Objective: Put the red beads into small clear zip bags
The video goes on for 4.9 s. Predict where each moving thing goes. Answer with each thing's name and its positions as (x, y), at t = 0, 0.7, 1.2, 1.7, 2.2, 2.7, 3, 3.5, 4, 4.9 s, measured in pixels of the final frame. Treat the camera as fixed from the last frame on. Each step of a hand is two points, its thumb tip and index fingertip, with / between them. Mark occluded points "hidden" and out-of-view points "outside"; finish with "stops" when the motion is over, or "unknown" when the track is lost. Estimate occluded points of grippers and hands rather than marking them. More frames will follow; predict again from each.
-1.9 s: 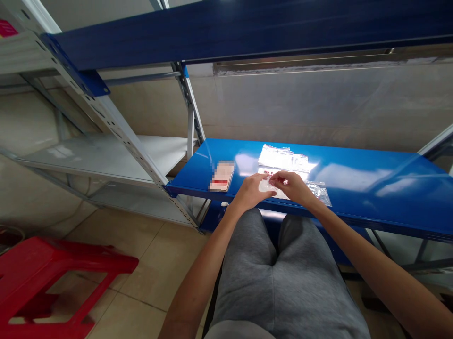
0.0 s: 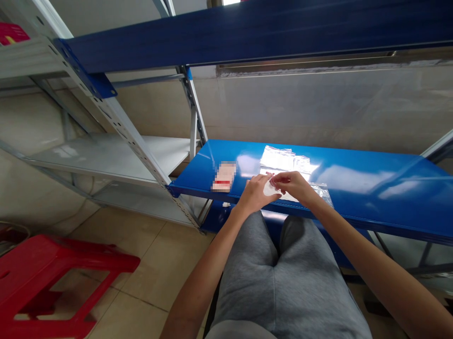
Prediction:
left hand: (281, 194)/(276, 175) (279, 192)/(277, 175) (273, 191)/(269, 176) (271, 193)/(268, 178) stops

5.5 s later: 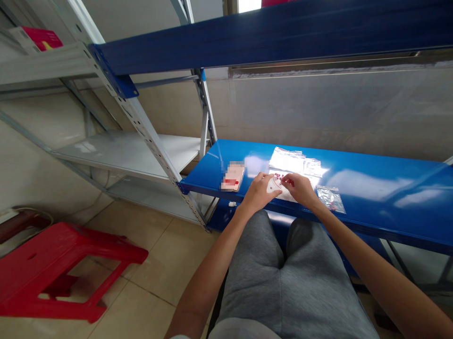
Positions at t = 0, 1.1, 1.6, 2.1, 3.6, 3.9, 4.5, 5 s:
small clear zip bag: (274, 186) (290, 197) (298, 196) (300, 199) (311, 200) (307, 203) (311, 201) (339, 193)
left hand: (281, 191)/(277, 176) (290, 185)/(289, 183) (293, 183)/(291, 181) (294, 183)/(292, 183) (305, 193)/(303, 193) (304, 193)/(304, 198) (306, 191)/(304, 195) (321, 197)/(322, 188)
right hand: (283, 182)/(282, 184) (301, 186)/(301, 182) (309, 190)/(306, 190) (308, 189)/(307, 192) (308, 191)/(308, 197) (304, 194)/(305, 199) (311, 196)/(309, 200) (340, 190)/(336, 191)

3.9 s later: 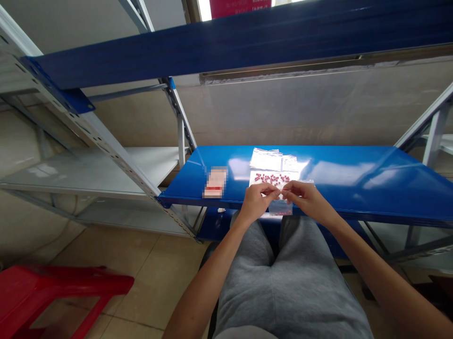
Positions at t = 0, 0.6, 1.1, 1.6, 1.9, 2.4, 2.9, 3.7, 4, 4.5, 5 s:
small clear zip bag: (281, 202) (285, 199) (310, 187) (331, 188) (328, 190) (330, 191) (327, 191) (332, 192) stops
small clear zip bag: (290, 164) (290, 164) (290, 164) (290, 164) (290, 164) (290, 164) (290, 164) (290, 164) (293, 164) (300, 163) (283, 179)
left hand: (282, 191)/(283, 196) (284, 189)/(283, 192) (300, 192)/(299, 184) (320, 188)/(322, 180) (319, 189)/(319, 187) (325, 193)/(324, 192) (315, 191)/(315, 188) unknown
right hand: (281, 192)/(284, 197) (288, 194)/(288, 197) (314, 183)/(312, 184) (335, 190)/(332, 186) (328, 181)/(332, 174) (332, 191)/(328, 188) (333, 191)/(327, 188) (326, 180)/(321, 176) (302, 161)/(303, 160) (303, 158)/(306, 154) (287, 177)/(290, 175)

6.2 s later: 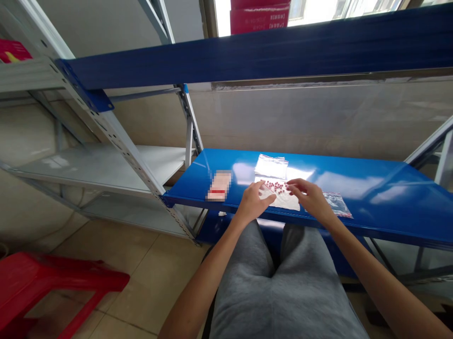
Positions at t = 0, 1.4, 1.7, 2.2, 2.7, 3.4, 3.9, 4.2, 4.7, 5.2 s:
small clear zip bag: (268, 195) (283, 200) (285, 202) (289, 204) (291, 205) (279, 202) (279, 202) (279, 201) (268, 204) (271, 203)
left hand: (276, 195)/(269, 182) (293, 209)/(290, 188) (295, 209)/(291, 189) (299, 213)/(295, 187) (300, 214)/(295, 190) (286, 205)/(281, 188) (290, 209)/(283, 188) (289, 208)/(284, 189) (281, 195)/(272, 184) (285, 202)/(278, 187)
right hand: (289, 187)/(285, 186) (283, 199)/(283, 204) (286, 200)/(284, 206) (289, 203)/(287, 205) (292, 201)/(290, 210) (294, 189)/(293, 189) (284, 197)/(283, 200) (291, 193)/(287, 194) (293, 189)/(291, 189) (288, 187)/(288, 190)

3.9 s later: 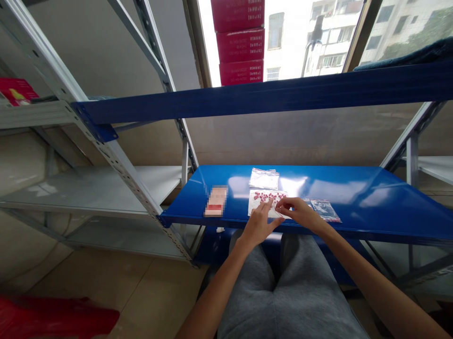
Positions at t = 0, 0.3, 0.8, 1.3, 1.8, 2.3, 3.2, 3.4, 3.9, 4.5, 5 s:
small clear zip bag: (273, 213) (273, 212) (263, 216) (266, 214) (267, 213) (264, 215) stops
left hand: (284, 219)/(276, 199) (283, 218)/(276, 200) (274, 207)/(266, 196) (278, 212)/(271, 198) (279, 213)/(271, 198) (277, 212)/(270, 198) (274, 209)/(267, 197) (272, 207)/(266, 197) (275, 208)/(268, 198) stops
right hand: (277, 208)/(277, 211) (284, 203)/(281, 204) (286, 199)/(285, 200) (280, 198)/(282, 201) (278, 200)/(276, 202) (280, 199)/(279, 201) (278, 201)/(276, 201) (278, 201)/(276, 202) (265, 204)/(263, 206) (277, 202)/(275, 204) (267, 203)/(269, 209)

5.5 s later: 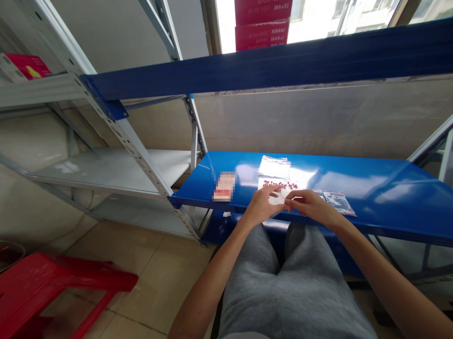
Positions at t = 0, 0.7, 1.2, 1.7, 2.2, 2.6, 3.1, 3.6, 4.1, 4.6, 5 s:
small clear zip bag: (277, 200) (283, 201) (287, 202) (285, 200) (287, 202) (288, 206) (286, 208) (285, 209) (292, 205) (296, 204) (356, 199)
left hand: (290, 207)/(285, 186) (281, 191)/(279, 185) (283, 191)/(281, 191) (281, 190)/(279, 193) (283, 192)/(281, 195) (286, 197)/(285, 198) (288, 199)/(287, 200) (288, 198)/(287, 201) (287, 197)/(287, 194) (291, 196)/(292, 195) (350, 200)/(344, 183)
right hand: (284, 201)/(287, 208) (293, 194)/(293, 190) (296, 192)/(296, 196) (295, 192)/(295, 198) (294, 193)/(297, 198) (291, 196)/(295, 204) (289, 199)/(290, 206) (293, 200)/(292, 206) (295, 193)/(296, 200) (305, 208)/(303, 207) (367, 204)/(362, 201)

